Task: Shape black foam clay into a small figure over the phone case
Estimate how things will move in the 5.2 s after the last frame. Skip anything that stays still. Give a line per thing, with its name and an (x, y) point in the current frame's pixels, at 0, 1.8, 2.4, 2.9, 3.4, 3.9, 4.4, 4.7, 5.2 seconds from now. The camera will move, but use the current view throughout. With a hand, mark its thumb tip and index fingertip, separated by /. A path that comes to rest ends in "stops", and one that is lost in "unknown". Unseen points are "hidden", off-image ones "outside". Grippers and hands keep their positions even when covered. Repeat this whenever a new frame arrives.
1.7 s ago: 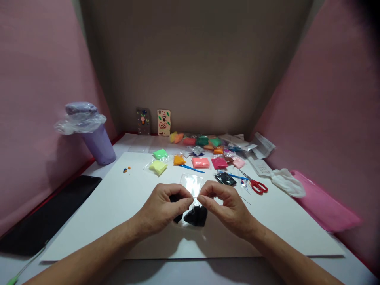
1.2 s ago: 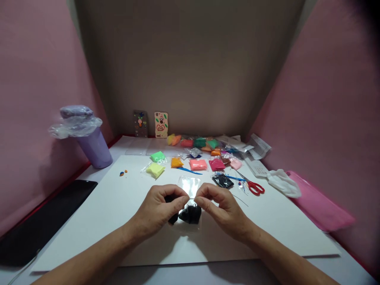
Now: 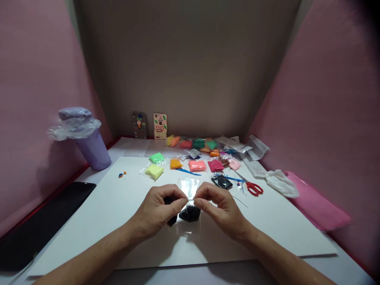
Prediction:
small plastic bag of black clay: (189, 212) (255, 179) stops
lump of black foam clay: (170, 211) (177, 212) (163, 185) (180, 198) (185, 196) (184, 198) (191, 189) (187, 194) (193, 189)
clear phone case: (189, 205) (189, 205) (189, 205) (189, 205) (189, 205) (182, 221) (184, 221) (181, 226) (186, 222)
left hand: (189, 201)/(186, 209) (180, 216)/(181, 219) (178, 187)/(174, 180) (186, 191)/(181, 186) (174, 187)/(171, 181) (177, 191)/(174, 185) (178, 189)/(178, 180) (178, 189)/(179, 182) (181, 202)/(181, 185)
right hand: (195, 200)/(198, 205) (249, 164)/(254, 172) (243, 166)/(243, 168) (179, 205)/(176, 198) (188, 195)/(188, 196) (188, 196)/(188, 198) (194, 193)/(191, 188) (191, 191)/(188, 190) (197, 184)/(193, 185)

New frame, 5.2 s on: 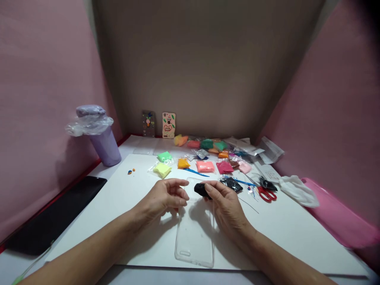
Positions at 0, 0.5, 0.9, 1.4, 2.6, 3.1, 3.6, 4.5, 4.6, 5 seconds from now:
lump of black foam clay: (202, 190) (201, 191) (204, 190) (205, 189) (208, 187) (209, 187) (204, 193) (201, 198) stops
clear phone case: (196, 223) (192, 223) (196, 223) (196, 222) (198, 222) (195, 223) (197, 224) (197, 235) stops
left hand: (190, 202)/(190, 184) (189, 186)/(185, 196) (192, 193)/(189, 189) (184, 187)/(185, 189) (187, 189)/(183, 195) (188, 184)/(187, 198) (183, 182)/(184, 184) (182, 181)/(182, 195) stops
right hand: (206, 185)/(202, 186) (205, 187)/(203, 188) (208, 183)/(205, 186) (208, 182)/(206, 185) (213, 179)/(210, 182) (213, 179)/(210, 182) (207, 184)/(206, 188) (203, 189)/(203, 194) stops

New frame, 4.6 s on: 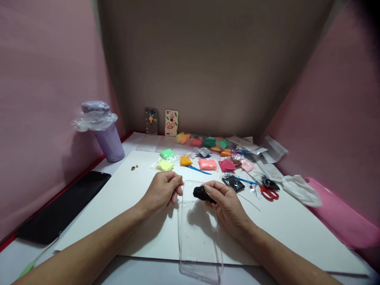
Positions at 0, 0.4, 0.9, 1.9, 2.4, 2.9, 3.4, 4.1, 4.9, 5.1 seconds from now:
lump of black foam clay: (203, 194) (203, 194) (202, 194) (203, 194) (203, 194) (202, 195) (204, 193) (210, 188) (226, 182) (225, 181)
clear phone case: (199, 230) (199, 230) (199, 230) (199, 230) (199, 230) (200, 229) (200, 228) (203, 218) (211, 219) (210, 218)
left hand: (184, 176)/(183, 189) (186, 178)/(183, 191) (187, 180)/(182, 192) (186, 179)/(180, 188) (186, 180)/(183, 191) (186, 186)/(187, 191) (178, 183)/(181, 183) (187, 194)/(182, 201) (194, 229)/(211, 214) (185, 193)/(183, 178)
right hand: (206, 184)/(206, 191) (205, 184)/(205, 191) (204, 185)/(205, 192) (205, 186)/(205, 192) (204, 186)/(204, 192) (204, 186)/(205, 193) (206, 185)/(207, 191) (213, 179)/(212, 182) (231, 174)/(230, 176) (230, 173)/(229, 177)

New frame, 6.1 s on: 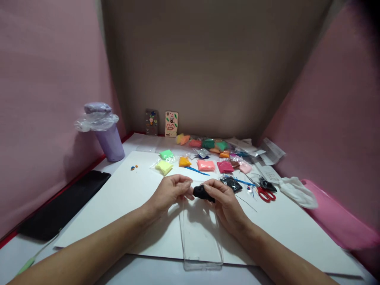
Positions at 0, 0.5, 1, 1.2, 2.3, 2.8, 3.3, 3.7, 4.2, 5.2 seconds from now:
lump of black foam clay: (202, 193) (199, 190) (197, 193) (195, 195) (196, 200) (197, 196) (198, 197) (200, 191) (198, 197) (214, 197)
clear phone case: (200, 226) (194, 230) (194, 233) (194, 233) (191, 219) stops
left hand: (195, 180)/(194, 181) (188, 185)/(190, 182) (191, 186)/(191, 181) (190, 186)/(191, 181) (190, 189)/(190, 200) (196, 200)/(197, 191) (193, 199)/(190, 196) (188, 185)/(184, 186) (192, 195)/(193, 195) (185, 182)/(183, 176)
right hand: (205, 185)/(205, 189) (203, 193)/(202, 188) (200, 200)/(196, 188) (199, 201)/(192, 191) (196, 206)/(193, 196) (199, 201)/(196, 194) (197, 205)/(195, 191) (204, 196)/(201, 190) (196, 200)/(193, 197) (200, 192)/(201, 182)

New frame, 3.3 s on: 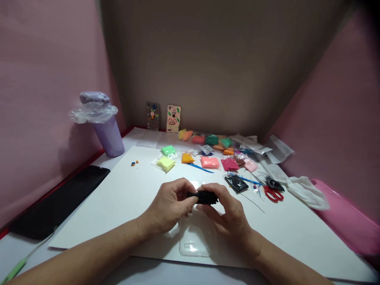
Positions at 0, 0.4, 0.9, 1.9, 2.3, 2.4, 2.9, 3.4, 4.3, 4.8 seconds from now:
lump of black foam clay: (204, 197) (207, 190) (204, 197) (221, 196) (225, 193) (225, 193) (225, 191) (221, 193) (225, 198) (225, 200)
clear phone case: (198, 220) (198, 220) (198, 220) (198, 220) (198, 220) (198, 220) (204, 229) (210, 240) (201, 243) (204, 251)
left hand: (199, 199)/(195, 196) (194, 184)/(189, 185) (197, 195)/(198, 195) (190, 181)/(188, 174) (185, 172)/(181, 180) (184, 171)/(179, 179) (189, 180)/(186, 187) (196, 186)/(196, 187) (194, 184)/(192, 189) (198, 192)/(198, 193)
right hand: (203, 206)/(201, 191) (210, 196)/(208, 190) (202, 200)/(198, 197) (206, 191)/(207, 180) (213, 185)/(212, 193) (213, 185)/(210, 190) (210, 186)/(206, 187) (204, 189)/(201, 182) (216, 176)/(210, 175) (213, 179)/(210, 174)

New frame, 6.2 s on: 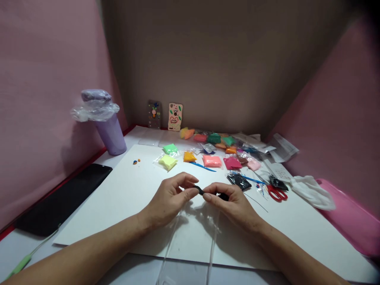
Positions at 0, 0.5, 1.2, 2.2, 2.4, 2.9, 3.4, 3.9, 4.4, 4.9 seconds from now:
left hand: (197, 187)/(199, 184) (200, 193)/(199, 193) (200, 183)/(195, 188) (196, 186)/(192, 188) (196, 184)/(191, 191) (197, 190)/(191, 192) (198, 186)/(194, 192) (200, 193)/(195, 194) (202, 196)/(194, 196) (197, 189)/(194, 195)
right hand: (205, 194)/(203, 199) (204, 199)/(201, 186) (209, 198)/(204, 197) (211, 196)/(208, 196) (211, 196)/(208, 196) (212, 196)/(208, 196) (212, 195)/(209, 196) (211, 200)/(206, 199) (211, 197)/(208, 197) (212, 195)/(210, 195)

